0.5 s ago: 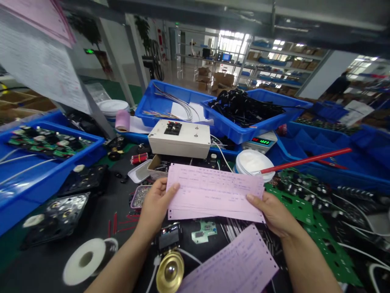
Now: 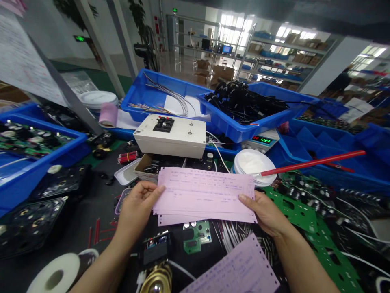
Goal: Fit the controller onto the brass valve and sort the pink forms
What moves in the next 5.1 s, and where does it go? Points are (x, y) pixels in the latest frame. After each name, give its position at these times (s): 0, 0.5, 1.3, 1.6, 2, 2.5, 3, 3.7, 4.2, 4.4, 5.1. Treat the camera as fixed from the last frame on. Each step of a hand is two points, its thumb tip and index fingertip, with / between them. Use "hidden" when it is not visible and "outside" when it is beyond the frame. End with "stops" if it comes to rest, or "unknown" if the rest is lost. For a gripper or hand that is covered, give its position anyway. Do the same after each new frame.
stack of pink forms: (205, 196) (201, 196) (200, 196) (200, 197) (199, 196) (201, 195) (200, 196) (203, 198) (205, 197) (205, 201) (216, 195)
pink perforated form: hidden hidden hidden hidden hidden hidden hidden (203, 193) (136, 162) (136, 167) (139, 180)
left hand: (165, 186)/(157, 191) (160, 186)/(155, 192) (157, 186)/(155, 192) (156, 186)/(154, 192) (154, 186)/(153, 187) (156, 186)/(151, 184) (161, 189)/(158, 189) (155, 188)/(154, 190) (97, 172)/(94, 165) (98, 176)/(97, 169) (83, 193)/(85, 185)

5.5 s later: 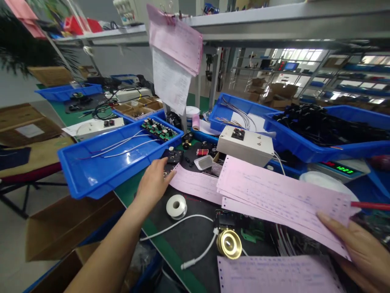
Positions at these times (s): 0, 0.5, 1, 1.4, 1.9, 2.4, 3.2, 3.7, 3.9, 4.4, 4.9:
stack of pink forms: (282, 198) (222, 219) (219, 204) (232, 238) (243, 245) (239, 244) (238, 244) (237, 244) (238, 244) (244, 251) (256, 257)
pink perforated form: (196, 184) (205, 187) stops
pink perforated form: hidden hidden hidden (235, 242) (243, 247) (240, 246) (241, 243) (243, 238) (244, 233) (221, 180) (212, 178)
left hand: (176, 171)/(171, 160) (223, 202)/(227, 198) (207, 202)/(202, 187) (191, 219)/(188, 204) (198, 221)/(191, 198) (204, 214)/(203, 201) (208, 208)/(205, 208) (213, 199)/(206, 200) (214, 193)/(207, 194) (201, 162)/(199, 162) (194, 162)/(191, 163)
right hand: (313, 214)/(303, 200) (287, 197)/(260, 193) (256, 245)/(242, 231) (281, 270)/(274, 278) (285, 270)/(288, 292) (285, 270)/(282, 284) (285, 266)/(282, 278) (287, 270)/(286, 289) (288, 272)/(285, 288) (300, 285)/outside (310, 291)/outside

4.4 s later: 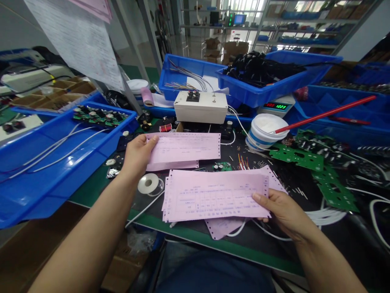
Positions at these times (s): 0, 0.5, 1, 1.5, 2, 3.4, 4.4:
stack of pink forms: (216, 195) (227, 194) (215, 197) (204, 159) (214, 182) (212, 192) (221, 197)
pink perforated form: hidden hidden hidden hidden (216, 181) (213, 184) (190, 148)
left hand: (159, 137)/(158, 139) (154, 141)/(152, 143) (218, 183)/(218, 175) (197, 158)/(192, 149) (175, 162)/(168, 150) (177, 160)/(177, 161) (169, 134)/(168, 137)
right hand: (253, 196)/(253, 206) (260, 197)/(260, 209) (253, 184)/(252, 193) (231, 204)/(217, 180) (245, 193)/(237, 194) (246, 195)/(238, 198) (255, 198)/(247, 201)

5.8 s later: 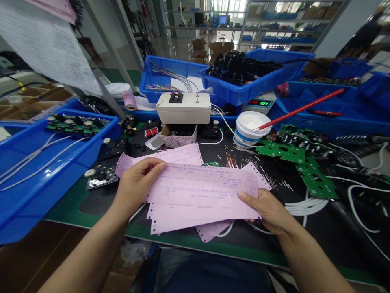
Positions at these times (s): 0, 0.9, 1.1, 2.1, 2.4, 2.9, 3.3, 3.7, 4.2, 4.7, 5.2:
stack of pink forms: (203, 198) (223, 200) (223, 199) (211, 195) (211, 194) (215, 204) (220, 203) (222, 203) (224, 201) stops
pink perforated form: (203, 187) (226, 152) (228, 157) stops
pink perforated form: hidden hidden hidden (211, 190) (212, 188) (214, 187) (208, 185) stops
left hand: (166, 165)/(165, 168) (206, 137)/(200, 131) (198, 150)/(197, 152) (175, 170)/(172, 171) (174, 166)/(170, 167) (173, 166)/(169, 166) (170, 168)/(166, 167) (167, 170)/(167, 167) (164, 173)/(167, 168) (167, 176)/(169, 172) (168, 177)/(168, 174)
right hand: (239, 194)/(234, 201) (257, 201)/(251, 209) (254, 198)/(251, 209) (246, 195)/(238, 196) (246, 196)/(241, 200) (247, 195)/(243, 202) (249, 193)/(245, 197) (250, 192)/(247, 196) (250, 191)/(247, 192) stops

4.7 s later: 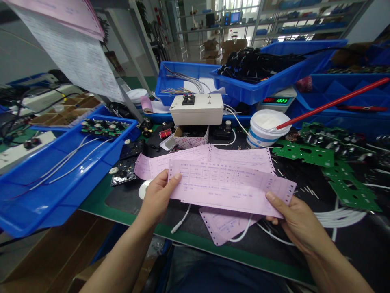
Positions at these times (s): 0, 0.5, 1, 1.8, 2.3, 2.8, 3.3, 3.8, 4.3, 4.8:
pink perforated form: (220, 183) (220, 184) (218, 185) (218, 187) (217, 188) (217, 188) (215, 187) (215, 188) (214, 187) (210, 189)
left hand: (180, 176)/(182, 171) (181, 176)/(181, 173) (177, 180)/(178, 173) (178, 181)/(180, 178) (177, 181)/(180, 177) (176, 180)/(178, 177) (176, 180)/(177, 177) (175, 181)/(176, 177) (174, 181)/(175, 178) (173, 181)/(173, 179)
right hand: (266, 195)/(263, 197) (266, 196)/(264, 197) (265, 194)/(260, 194) (266, 196)/(270, 210) (265, 197)/(265, 205) (265, 196)/(266, 206) (266, 196)/(265, 205) (265, 196)/(268, 209) (264, 198)/(267, 209) (264, 197)/(264, 205)

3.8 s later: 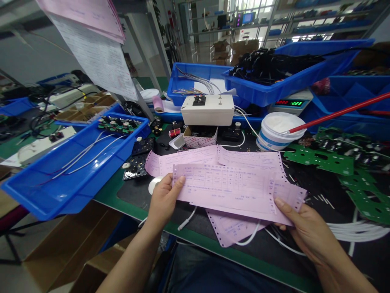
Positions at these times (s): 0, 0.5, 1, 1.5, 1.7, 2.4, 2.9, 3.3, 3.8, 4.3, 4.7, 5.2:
stack of pink forms: (247, 208) (248, 208) (246, 208) (246, 208) (245, 207) (246, 203) (238, 192) (239, 192) (236, 192) (235, 191) (236, 192) (238, 192)
pink perforated form: (223, 188) (222, 187) (218, 189) (215, 187) (214, 187) (206, 175) (171, 154) stops
left hand: (184, 178)/(185, 175) (182, 179)/(183, 176) (182, 179)/(182, 177) (179, 179)/(179, 176) (178, 178)/(178, 175) (173, 174)/(172, 170) (147, 166)/(145, 161) (148, 167)/(147, 161) stops
right hand: (275, 200)/(277, 214) (273, 202)/(276, 214) (274, 201)/(273, 210) (274, 201)/(271, 209) (274, 201)/(273, 211) (273, 200)/(271, 207) (273, 198)/(268, 204) (274, 198)/(267, 202) (273, 198)/(266, 201) (272, 197)/(266, 202) (272, 198)/(268, 204) (272, 199)/(269, 207)

